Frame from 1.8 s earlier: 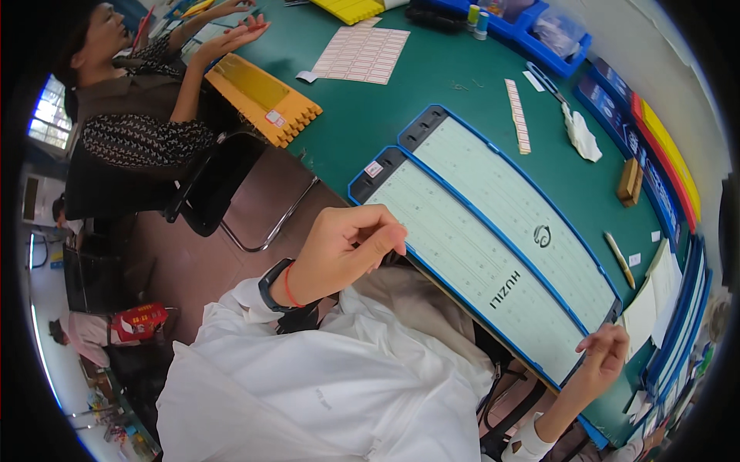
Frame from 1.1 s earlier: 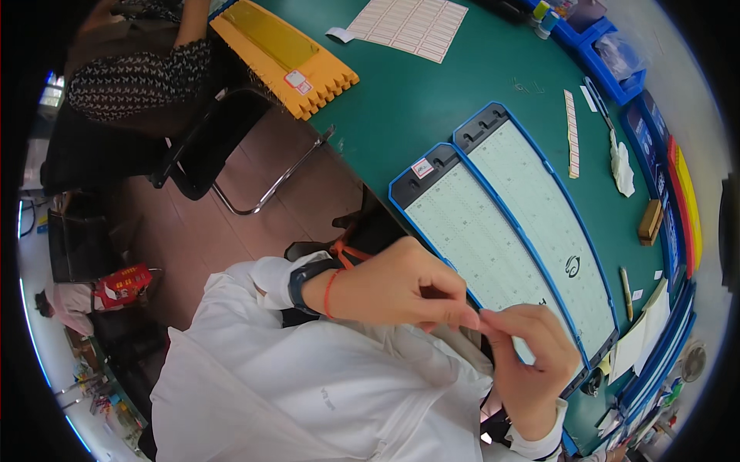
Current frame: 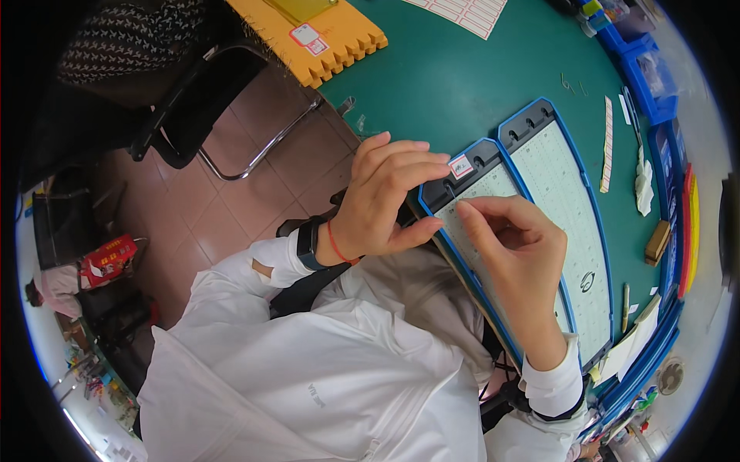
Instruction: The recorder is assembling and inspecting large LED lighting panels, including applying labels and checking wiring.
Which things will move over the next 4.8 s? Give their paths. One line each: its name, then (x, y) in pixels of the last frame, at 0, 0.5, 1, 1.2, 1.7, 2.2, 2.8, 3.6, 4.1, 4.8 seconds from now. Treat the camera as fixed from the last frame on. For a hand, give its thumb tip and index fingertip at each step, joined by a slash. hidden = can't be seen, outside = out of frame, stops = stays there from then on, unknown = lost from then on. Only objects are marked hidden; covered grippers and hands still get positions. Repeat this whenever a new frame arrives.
black-handled pliers: (583, 387) (583, 387) (583, 387) (583, 387) (583, 387) (583, 387) (583, 387) (583, 387) (577, 385) (563, 392)
fishing hook with green line: hidden hidden hidden hidden (591, 356) (591, 356) (591, 356) (591, 356) (591, 356) (551, 365)
left hand: (441, 218)/(441, 167) (440, 217)/(439, 163) (443, 219)/(446, 167) (434, 216)/(451, 192) (455, 293)/(476, 259) (481, 325)/(502, 297) (492, 335)/(514, 320) (512, 374)/(539, 362) (519, 355)/(543, 354) (523, 361)/(539, 349)
right hand: (469, 212)/(469, 206) (469, 210)/(470, 205) (471, 213)/(473, 207) (481, 244)/(486, 236) (582, 350)/(590, 344) (580, 337)/(590, 334) (582, 322)/(599, 314) (541, 380)/(561, 362) (565, 386)/(589, 373) (593, 404)/(588, 391)

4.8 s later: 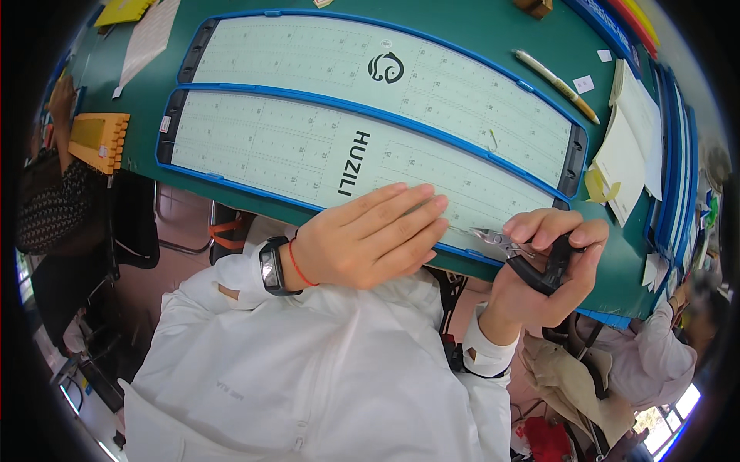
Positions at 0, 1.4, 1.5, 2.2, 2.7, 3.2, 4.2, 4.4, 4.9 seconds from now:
black-handled pliers: (532, 259) (528, 262) (528, 263) (524, 261) (630, 281) (612, 267) (582, 246) (582, 246) (595, 204)
left hand: (421, 245)/(435, 217) (417, 238)/(441, 218) (417, 237)/(440, 216) (420, 241)/(439, 214) (425, 250)/(439, 226) (418, 236)/(425, 223) (433, 248)/(456, 221) (426, 236)/(453, 219) (427, 230)/(450, 212)
right hand: (604, 255)/(578, 237) (606, 253)/(571, 246) (605, 253)/(570, 247) (598, 256)/(566, 251) (625, 253)/(623, 252) (501, 141)/(505, 114) (494, 243)/(505, 207) (562, 242)/(599, 219) (609, 236)/(636, 216)

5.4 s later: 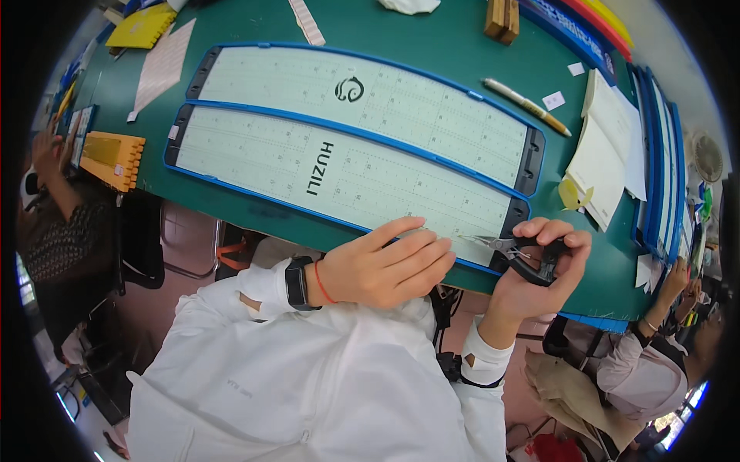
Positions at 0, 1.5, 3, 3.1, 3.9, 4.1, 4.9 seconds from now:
black-handled pliers: (528, 256) (535, 277) stops
left hand: (430, 269)/(447, 257) (437, 277)/(453, 265) (444, 285)/(445, 257) (443, 285)/(444, 257) (429, 271)/(442, 260) (430, 271)/(440, 261) (441, 285)/(449, 264)
right hand: (591, 252)/(569, 238) (599, 270)/(573, 254) (597, 272)/(576, 265) (597, 272)/(577, 265) (595, 266)/(569, 261) stops

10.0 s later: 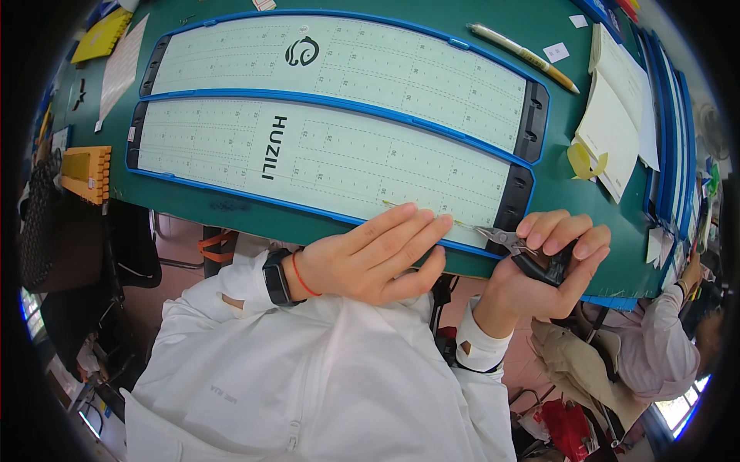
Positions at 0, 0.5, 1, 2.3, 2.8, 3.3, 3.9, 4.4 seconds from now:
black-handled pliers: (533, 253) (533, 252) hidden (538, 254) (536, 253) (534, 251) (535, 251) (561, 223)
left hand: (426, 261)/(428, 252) (424, 259)/(426, 252) (423, 257)/(420, 251) (421, 258)/(421, 250) (420, 257)/(423, 250) (422, 262)/(423, 249) (421, 257)/(424, 250) (407, 248)/(416, 236)

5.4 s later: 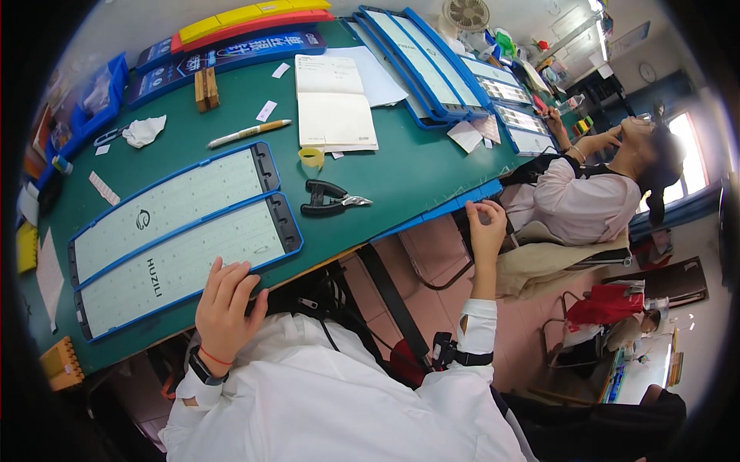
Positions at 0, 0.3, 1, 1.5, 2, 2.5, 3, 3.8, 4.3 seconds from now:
yellow tape loop: (311, 158) (311, 158) (311, 158) (311, 158) (356, 162) (478, 200) (393, 264) hidden hidden
left hand: (258, 292)/(253, 281) (258, 283)/(259, 276) (291, 337)/(304, 315) (116, 322)/(133, 340) (128, 295)/(137, 305) (117, 282)/(126, 278) (96, 269)/(106, 268) (165, 298)/(151, 274) (140, 345)/(139, 324)
right hand: (468, 205)/(475, 208) (480, 207)/(485, 208) (369, 297)/(360, 302) (304, 114)/(305, 121) (358, 170)/(358, 158) (485, 195)/(482, 189) (385, 256)/(385, 250) (358, 318)/(370, 312) (155, 335)/(139, 328)

